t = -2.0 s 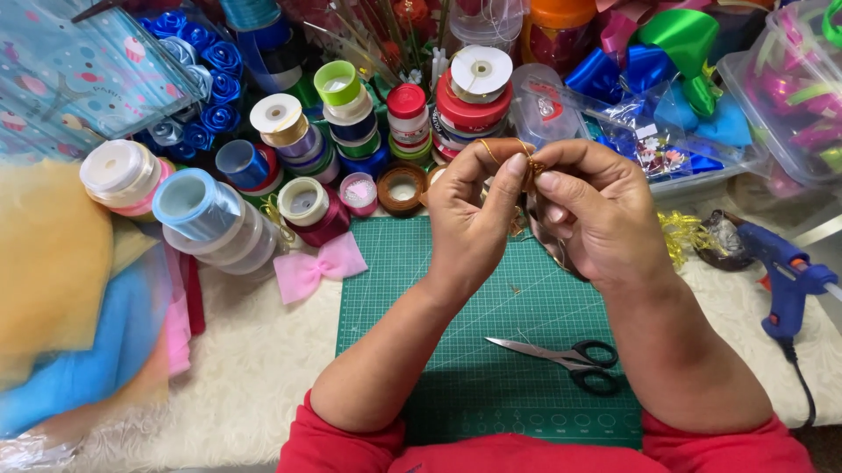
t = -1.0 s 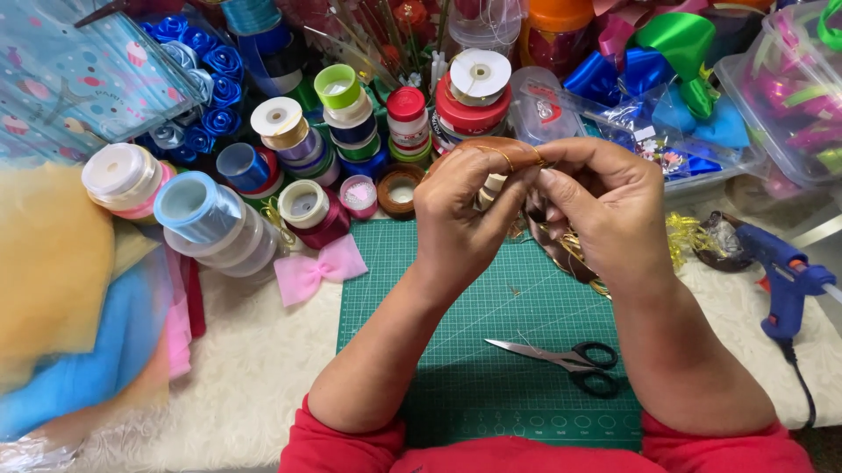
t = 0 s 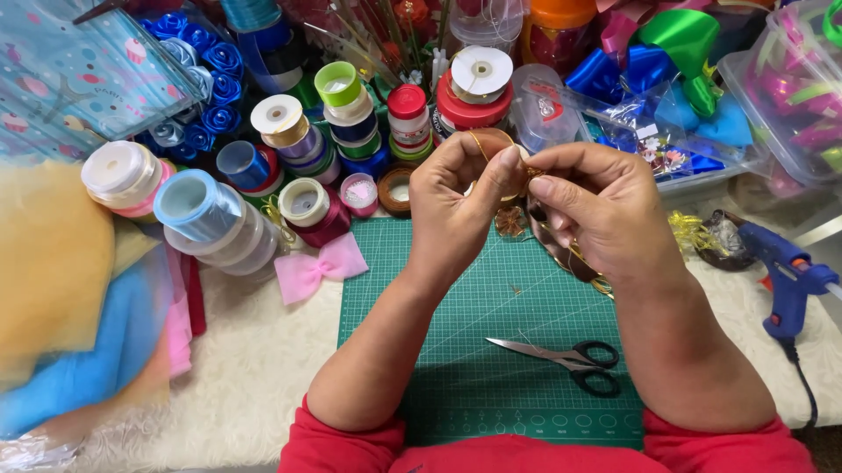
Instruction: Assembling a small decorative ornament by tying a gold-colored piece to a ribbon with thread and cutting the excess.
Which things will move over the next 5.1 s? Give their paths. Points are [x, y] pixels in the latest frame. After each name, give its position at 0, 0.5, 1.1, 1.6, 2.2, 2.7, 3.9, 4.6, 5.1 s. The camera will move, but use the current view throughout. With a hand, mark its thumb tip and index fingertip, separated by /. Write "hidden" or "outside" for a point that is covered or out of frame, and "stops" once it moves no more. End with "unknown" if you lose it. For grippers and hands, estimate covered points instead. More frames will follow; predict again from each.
gold-edged brown sheer ribbon piece: [518, 168] [516, 166] [515, 152] [519, 169] [518, 155] [513, 150] [525, 160] [514, 160] [522, 152]
left hand: [518, 150]/[522, 148] [520, 155]/[517, 146] [528, 163]/[523, 148] [518, 149]/[515, 149] [521, 155]/[521, 138] [522, 158]/[523, 144] [522, 154]/[518, 149] [501, 148]/[503, 133] [521, 155]/[520, 143]

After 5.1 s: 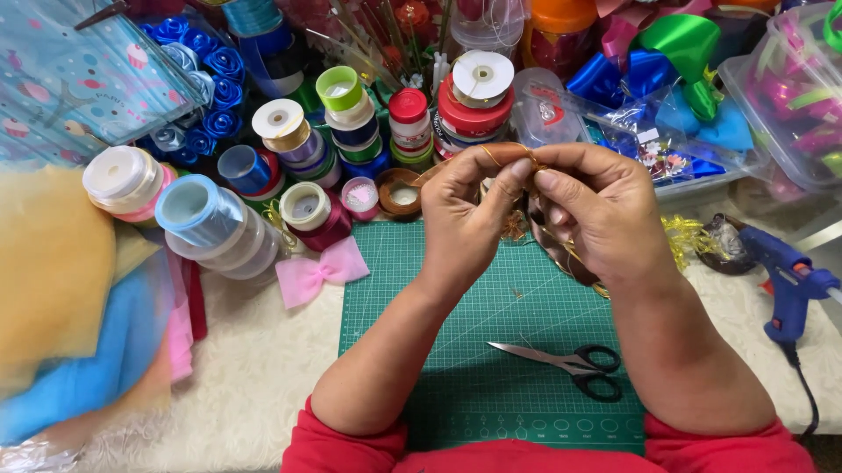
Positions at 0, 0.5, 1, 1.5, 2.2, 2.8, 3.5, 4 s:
gold-edged brown sheer ribbon piece: [524, 158] [523, 177] [519, 157] [525, 160] [528, 176] [538, 167] [548, 169] [551, 172]
needle with white thread: hidden hidden hidden hidden hidden hidden [526, 177] [546, 151]
left hand: [523, 161]/[522, 149] [522, 159]/[518, 151] [530, 164]/[528, 154] [534, 165]/[537, 158] [525, 156]/[522, 153] [530, 159]/[522, 145] [550, 184]/[536, 160] [548, 179]/[545, 160]
right hand: [536, 175]/[531, 160] [537, 187]/[534, 175] [541, 175]/[539, 170] [539, 173]/[536, 158] [537, 184]/[533, 171] [537, 177]/[545, 162] [570, 168]/[557, 157] [553, 176]/[559, 159]

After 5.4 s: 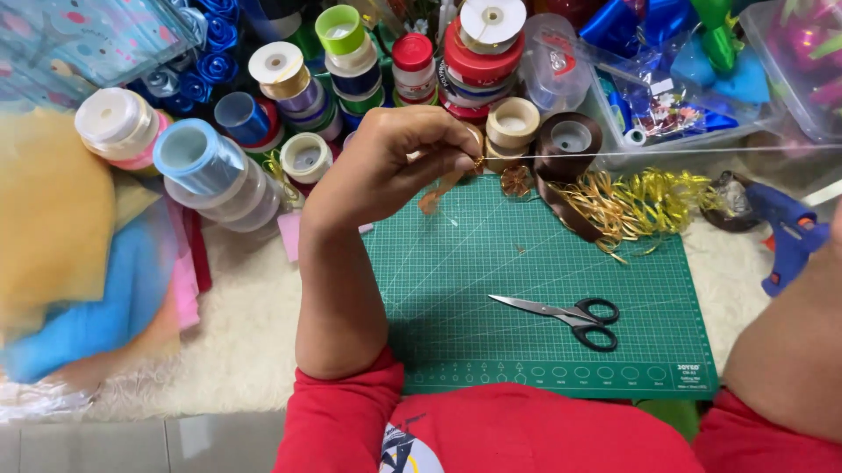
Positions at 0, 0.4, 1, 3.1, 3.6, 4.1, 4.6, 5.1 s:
gold-edged brown sheer ribbon piece: [470, 166] [467, 194] [524, 156] [399, 159] [405, 158] [442, 130] [482, 120] [479, 122]
needle with white thread: hidden hidden [668, 173] hidden hidden hidden [554, 145] [538, 124]
left hand: [472, 159]/[476, 155] [469, 192]/[473, 185] [512, 143]/[516, 139] [398, 136]/[401, 141] [406, 142]/[411, 141] [441, 112]/[444, 113] [477, 120]/[478, 121] [477, 119]/[478, 120]

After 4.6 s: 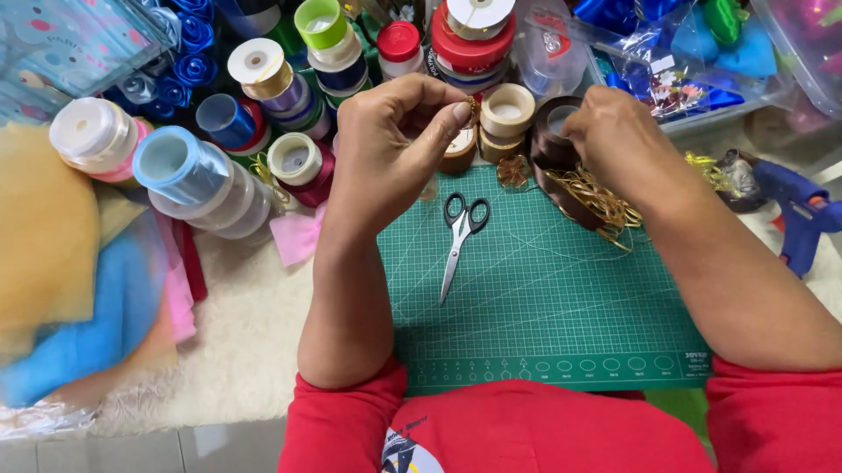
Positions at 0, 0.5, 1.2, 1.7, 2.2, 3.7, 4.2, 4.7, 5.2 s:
gold-edged brown sheer ribbon piece: [474, 108] [470, 111] [498, 128] [500, 118] [488, 120] [504, 158] [505, 153] [489, 119] [490, 134]
needle with white thread: [553, 129] [534, 108] [487, 145] [506, 121] [493, 115] [529, 113] [532, 108] [537, 94] [525, 121]
left hand: [468, 109]/[470, 109] [468, 108]/[469, 109] [487, 129]/[494, 127] [490, 116]/[496, 106] [483, 113]/[480, 114] [524, 108]/[525, 115] [517, 116]/[530, 105] [526, 100]/[507, 63] [512, 123]/[521, 95]
right hand: [572, 139]/[562, 137] [545, 141]/[546, 89] [489, 135]/[490, 134] [517, 110]/[511, 131] [502, 116]/[500, 124] [520, 114]/[526, 130] [541, 106]/[543, 112] [547, 83]/[549, 93] [529, 132]/[532, 133]

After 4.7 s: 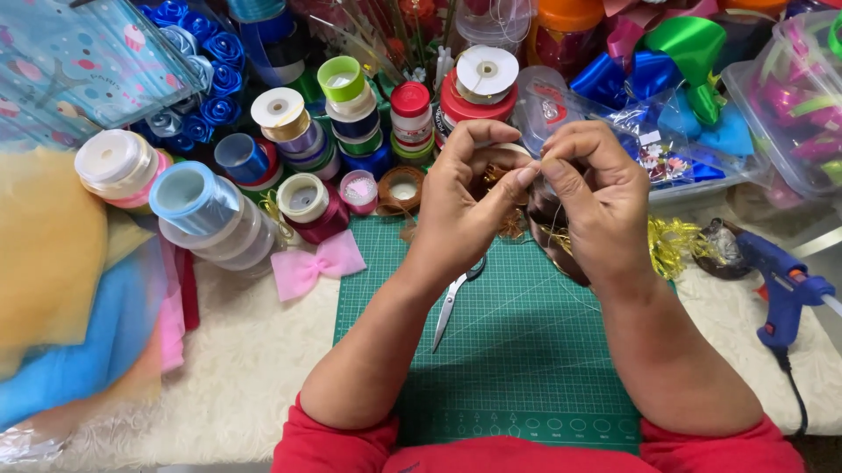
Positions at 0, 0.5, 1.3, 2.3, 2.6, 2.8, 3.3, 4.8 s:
gold-edged brown sheer ribbon piece: [495, 181] [495, 194] [505, 220] [500, 201] [507, 195] [506, 200] [512, 201] [523, 200]
needle with white thread: [539, 163] [527, 185] [531, 191] [518, 169] [519, 165] [517, 164] [526, 162] [544, 162]
left hand: [529, 168]/[513, 134] [516, 186]/[524, 162] [523, 194]/[512, 210] [511, 164]/[513, 174] [514, 158]/[515, 171] [515, 157]/[517, 166] [521, 158]/[526, 166] [545, 167]/[552, 164]
right hand: [549, 154]/[550, 163] [531, 196]/[534, 196] [541, 184]/[536, 155] [570, 146]/[582, 123] [513, 174]/[527, 154] [510, 173]/[525, 160] [527, 169]/[531, 185] [553, 162]/[554, 160]

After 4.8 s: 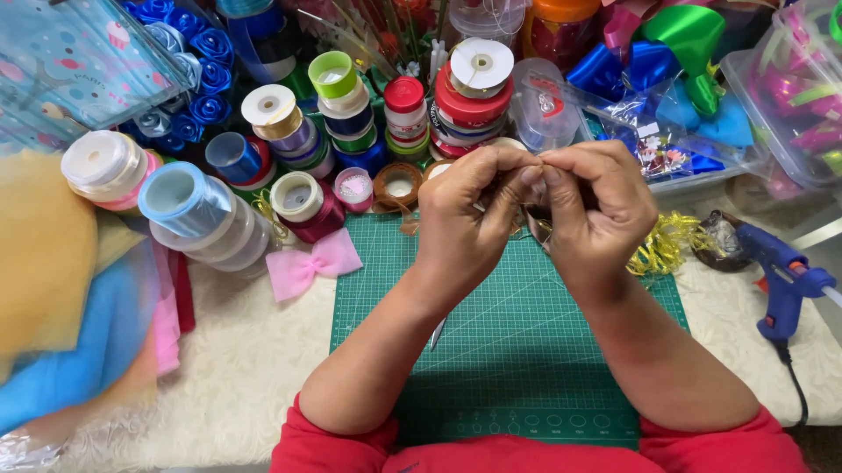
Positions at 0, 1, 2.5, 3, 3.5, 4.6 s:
gold-edged brown sheer ribbon piece: [518, 197] [523, 180] [518, 170] [509, 213] [511, 241] [516, 215]
needle with white thread: [539, 158] [531, 166] [526, 170] [528, 201] [539, 196] [529, 177]
left hand: [540, 163]/[547, 160] [521, 151]/[527, 158] [491, 141]/[504, 152] [516, 163]/[515, 174] [542, 209]/[542, 210] [531, 176]/[527, 172]
right hand: [548, 158]/[550, 156] [536, 164]/[529, 174] [527, 178]/[522, 178] [539, 202]/[530, 206] [541, 174]/[540, 183] [533, 174]/[531, 195]

